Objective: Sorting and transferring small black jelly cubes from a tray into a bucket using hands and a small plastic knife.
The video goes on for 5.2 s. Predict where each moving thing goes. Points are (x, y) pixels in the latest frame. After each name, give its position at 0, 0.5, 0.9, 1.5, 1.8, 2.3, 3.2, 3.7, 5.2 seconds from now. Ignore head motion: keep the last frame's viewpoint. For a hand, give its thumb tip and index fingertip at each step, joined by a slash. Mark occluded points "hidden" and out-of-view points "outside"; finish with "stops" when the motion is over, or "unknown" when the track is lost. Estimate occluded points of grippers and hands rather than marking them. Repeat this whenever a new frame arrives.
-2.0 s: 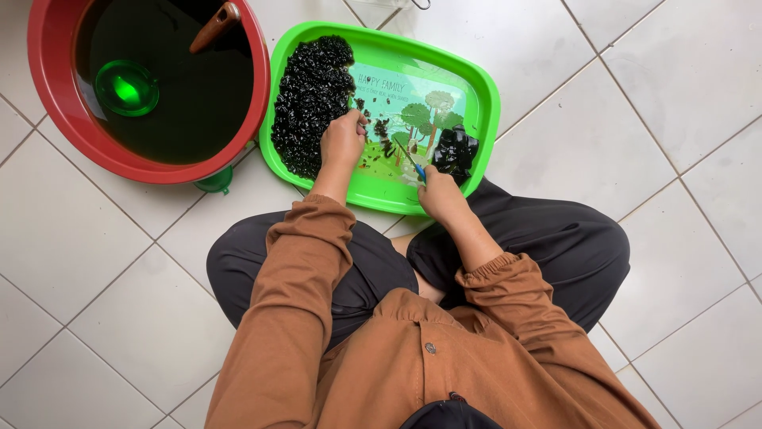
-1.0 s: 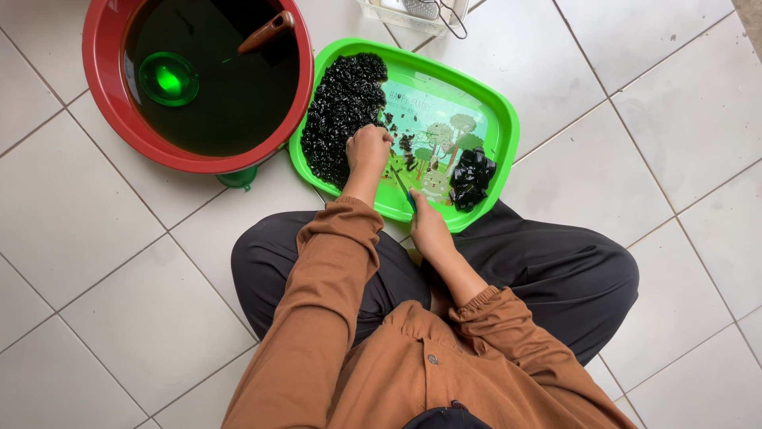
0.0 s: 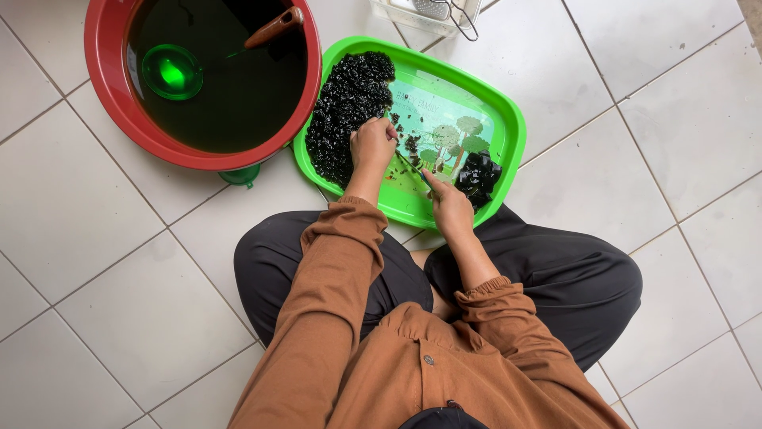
small knife with blue handle: (414, 169) (418, 180) (423, 175) (432, 167) (429, 165) (449, 188) (423, 173) (429, 183) (443, 182)
left hand: (392, 142)/(393, 139) (396, 149)/(393, 145) (394, 139)/(397, 132) (400, 146)/(406, 144) (381, 121)/(391, 115) (417, 163)/(422, 156) (387, 148)/(387, 143) (394, 150)/(395, 149) (413, 159)/(416, 156)
right hand: (436, 194)/(424, 170) (432, 204)/(427, 180) (435, 203)/(433, 183) (439, 193)/(440, 167) (433, 194)/(437, 166) (468, 209)/(456, 190) (437, 195)/(428, 172) (441, 205)/(433, 182) (456, 207)/(449, 184)

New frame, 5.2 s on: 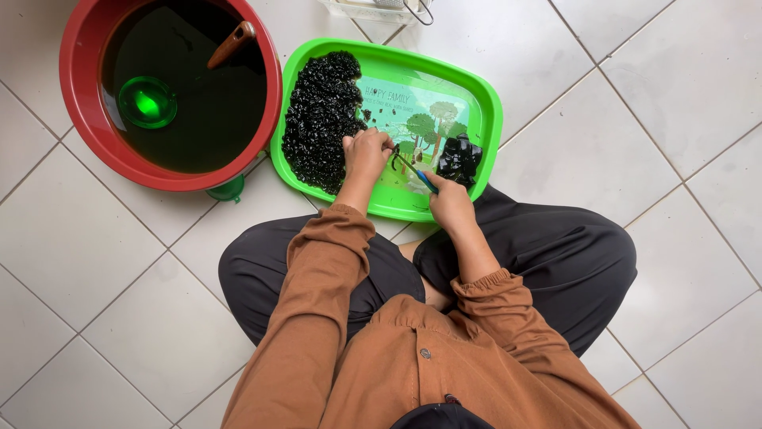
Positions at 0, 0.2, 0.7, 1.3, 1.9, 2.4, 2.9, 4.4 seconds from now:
small knife with blue handle: (418, 173) (422, 169) (394, 165) (400, 174) (395, 180) (417, 156) (426, 173) (405, 166)
left hand: (389, 153)/(390, 149) (373, 146)/(376, 141) (366, 146)/(364, 130) (371, 149)/(368, 132) (372, 133)/(370, 126) (371, 133)/(371, 123) (393, 150)/(396, 144) (383, 149)/(382, 146)
right hand: (433, 195)/(424, 173) (435, 190)/(426, 168) (410, 187)/(400, 164) (412, 198)/(407, 176) (406, 201)/(398, 178) (427, 182)/(422, 155) (441, 193)/(432, 173) (418, 189)/(409, 164)

